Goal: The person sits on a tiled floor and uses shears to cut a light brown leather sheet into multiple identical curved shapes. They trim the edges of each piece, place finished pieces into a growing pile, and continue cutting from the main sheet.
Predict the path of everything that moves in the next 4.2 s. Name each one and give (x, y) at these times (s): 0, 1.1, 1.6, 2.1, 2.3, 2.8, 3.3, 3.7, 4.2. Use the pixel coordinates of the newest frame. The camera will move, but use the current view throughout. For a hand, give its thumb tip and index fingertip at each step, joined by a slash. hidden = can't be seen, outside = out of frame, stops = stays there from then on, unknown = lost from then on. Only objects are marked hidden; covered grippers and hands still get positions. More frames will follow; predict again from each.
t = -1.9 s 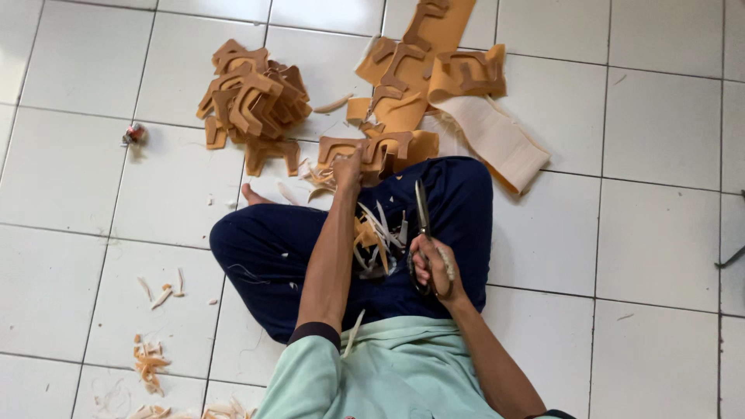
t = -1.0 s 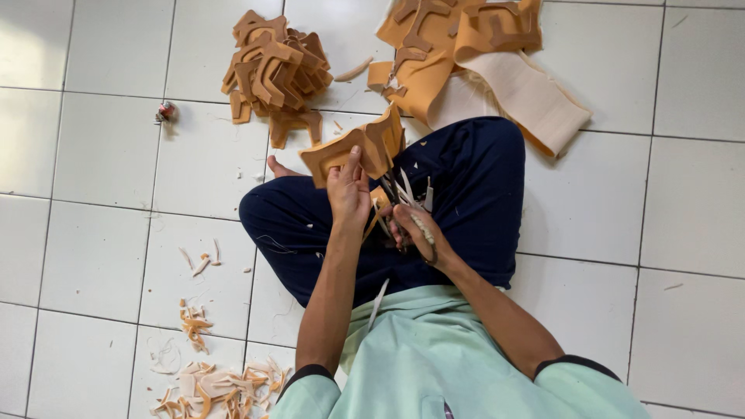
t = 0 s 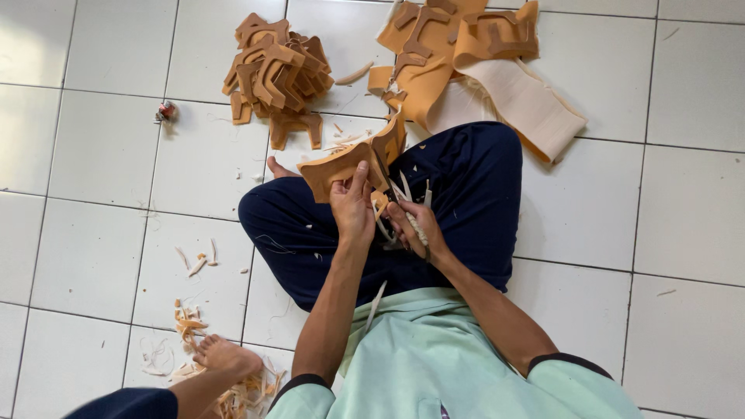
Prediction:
metal shears with wrapped handle: (398, 203) (398, 203) (422, 196) (416, 216) (412, 217) (419, 219) (415, 210) (425, 216) (430, 209)
curved brown leather piece: (336, 169) (332, 172) (335, 167) (348, 171) (346, 174) (369, 188) (381, 205) (362, 211) (274, 66)
curved brown leather piece: (389, 140) (409, 148) stops
left hand: (359, 165)/(355, 161) (354, 172)/(351, 163) (360, 173)/(358, 165) (372, 197)/(368, 176) (364, 181)/(357, 162) (367, 179)/(368, 165) (377, 182)/(378, 165) (368, 189)/(368, 171) (283, 114)/(287, 124)
right hand: (391, 206)/(384, 219) (394, 216)/(390, 221) (417, 208)/(411, 222) (417, 232)/(414, 239) (413, 233)/(413, 241) (414, 230)/(410, 240) (416, 223)/(408, 231) (428, 226)/(433, 242) (438, 218)/(428, 235)

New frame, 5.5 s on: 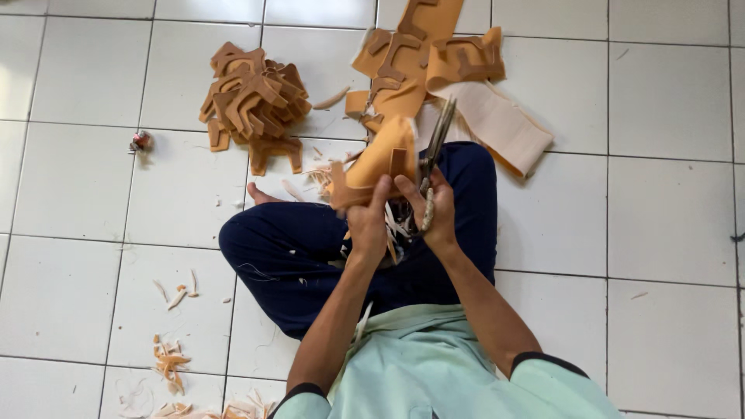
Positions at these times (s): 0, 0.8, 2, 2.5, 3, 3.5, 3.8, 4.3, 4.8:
metal shears with wrapped handle: (430, 165) (406, 211) (399, 213) (397, 219) (403, 208) (396, 220) (401, 219) (405, 239) (395, 234)
curved brown leather piece: (368, 182) (324, 175) (334, 194) (318, 185) (331, 187) (322, 171) (330, 175) (345, 195) (352, 199)
left hand: (383, 185)/(378, 169) (341, 169)/(333, 154) (355, 189)/(347, 173) (335, 180)/(330, 165) (344, 189)/(347, 171) (343, 183)/(348, 171) (349, 191)/(351, 181) (345, 221)/(341, 209) (346, 205)/(341, 174)
right hand: (402, 181)/(409, 169) (416, 218)/(394, 234) (398, 229)/(387, 225) (404, 231)/(389, 236) (405, 222)/(400, 240) (401, 236)/(386, 237) (403, 233)/(396, 244) (407, 257)/(418, 257) (396, 244)/(381, 254)

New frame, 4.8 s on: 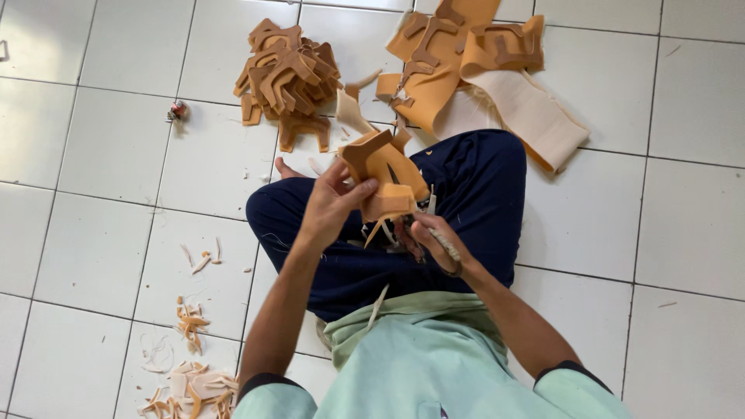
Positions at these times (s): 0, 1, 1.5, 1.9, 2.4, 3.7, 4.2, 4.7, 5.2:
curved brown leather piece: (377, 177) (380, 180) (418, 184) (424, 199) (380, 241) (328, 172) (342, 174) (365, 186) (380, 202)
curved brown leather piece: hidden hidden (363, 142) (371, 148) (368, 156) (401, 190) stops
left hand: (371, 184)/(368, 153) (350, 165)/(353, 153) (380, 177)/(368, 152) (388, 186)/(378, 158) (362, 206)/(365, 165) (355, 180)/(355, 170) (367, 198)/(359, 171) (373, 188)/(374, 176) (369, 180)/(371, 164)
right hand: (417, 225)/(401, 236) (413, 227)/(408, 242) (402, 218)/(394, 225) (406, 217)/(406, 230) (421, 228)/(410, 230) (408, 219)/(407, 231) (413, 227)/(413, 236) (409, 222)/(404, 233) (410, 218)/(399, 220)

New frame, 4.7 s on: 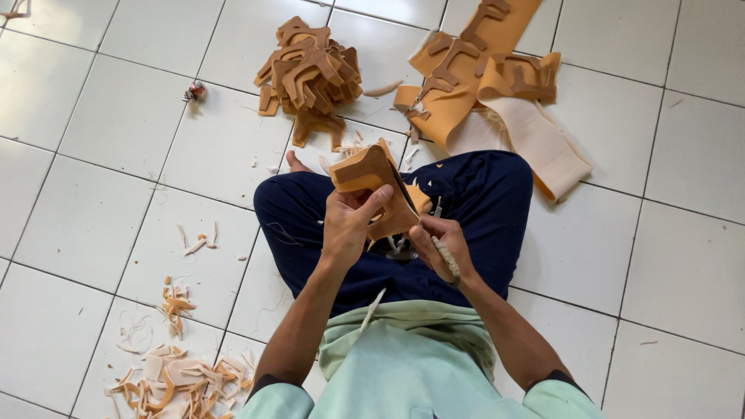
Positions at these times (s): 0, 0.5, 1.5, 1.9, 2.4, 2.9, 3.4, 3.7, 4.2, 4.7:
metal shears with wrapped handle: (420, 221) (417, 216) (440, 207) (447, 207) (437, 187) (433, 194) (431, 191) (427, 192) (438, 196) (411, 198)
curved brown leather piece: (375, 189) (386, 207) (359, 166) (301, 30) (314, 67) hidden hidden hidden hidden hidden
curved brown leather piece: (417, 198) (417, 198) (417, 198) (417, 198) (417, 198) (417, 198) (417, 198) (396, 200) (347, 149) (351, 144)
curved brown leather piece: (318, 127) (318, 127) (318, 127) (318, 127) (321, 129) (306, 76) (303, 53) (300, 40) hidden hidden
left hand: (385, 191)/(387, 180) (381, 183)/(384, 168) (383, 188)/(376, 185) (273, 33)/(248, 22) (349, 139)/(341, 135) (330, 87)/(317, 86) (337, 80)/(325, 54) (391, 179)/(365, 180) (355, 149)/(348, 139) (370, 145)/(363, 132)
right hand: (415, 230)/(406, 241) (417, 226)/(404, 227) (441, 211)/(433, 230) (450, 206)/(439, 223) (434, 190)/(430, 208) (425, 192)/(423, 209) (427, 193)/(423, 209) (421, 194)/(418, 211) (427, 201)/(425, 213) (405, 212)/(396, 207)

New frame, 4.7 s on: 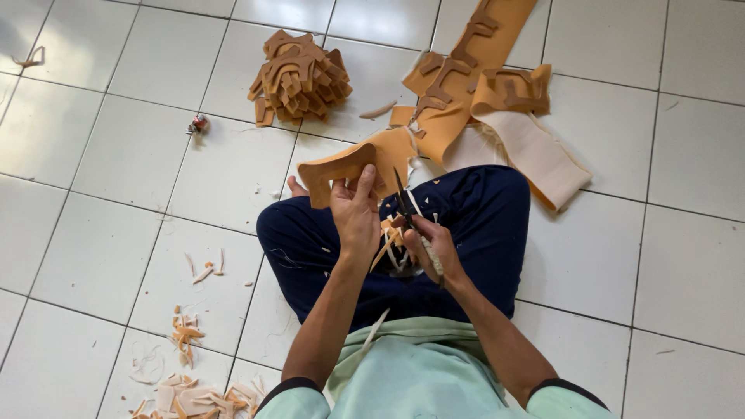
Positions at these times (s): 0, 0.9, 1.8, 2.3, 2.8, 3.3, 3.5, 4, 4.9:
metal shears with wrapped handle: (411, 216) (418, 215) (426, 223) (423, 236) (424, 237) (424, 232) (426, 234) (433, 238) (454, 220)
curved brown leather piece: (347, 170) (362, 185) (356, 181) (357, 192) (379, 205) (392, 221) (390, 223) (375, 231) (296, 76)
left hand: (367, 168)/(360, 155) (379, 185)/(378, 172) (381, 201)/(370, 161) (378, 196)/(374, 175) (380, 202)/(376, 179) (387, 203)/(391, 189) (389, 204)/(392, 191) (384, 215)/(388, 198) (277, 80)/(271, 73)
right hand: (405, 231)/(396, 225) (416, 229)/(408, 239) (427, 237)/(416, 240) (423, 251)/(418, 256) (422, 249)/(413, 257) (426, 245)/(415, 251) (430, 249)/(419, 255) (436, 254)/(431, 258) (433, 229)/(439, 226)

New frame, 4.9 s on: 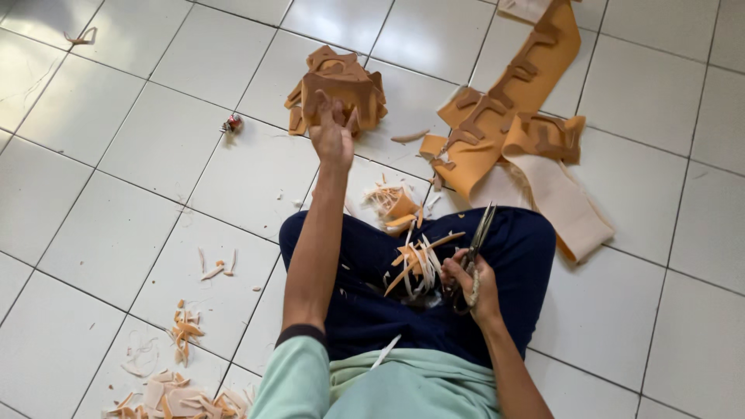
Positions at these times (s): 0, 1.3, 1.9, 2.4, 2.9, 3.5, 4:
metal shears with wrapped handle: (471, 256) (470, 240) (653, 192) outside (665, 327) (592, 269) (677, 332)
curved brown leather piece: (338, 93) (351, 80) hidden hidden hidden hidden hidden
long tan leather strip with brown shapes: (542, 139) (542, 139) (612, 117) (684, 245) (581, 210) (499, 229) (532, 263)
left hand: (320, 95)/(314, 86) (516, 159)/(516, 146) (616, 178)/(627, 154) (489, 205)/(558, 206) (466, 196)/(470, 185) (442, 239)/(435, 252) (419, 162)/(408, 143)
right hand: (448, 262)/(455, 260) (472, 237)/(448, 239) (617, 202)/(622, 175) outside unknown

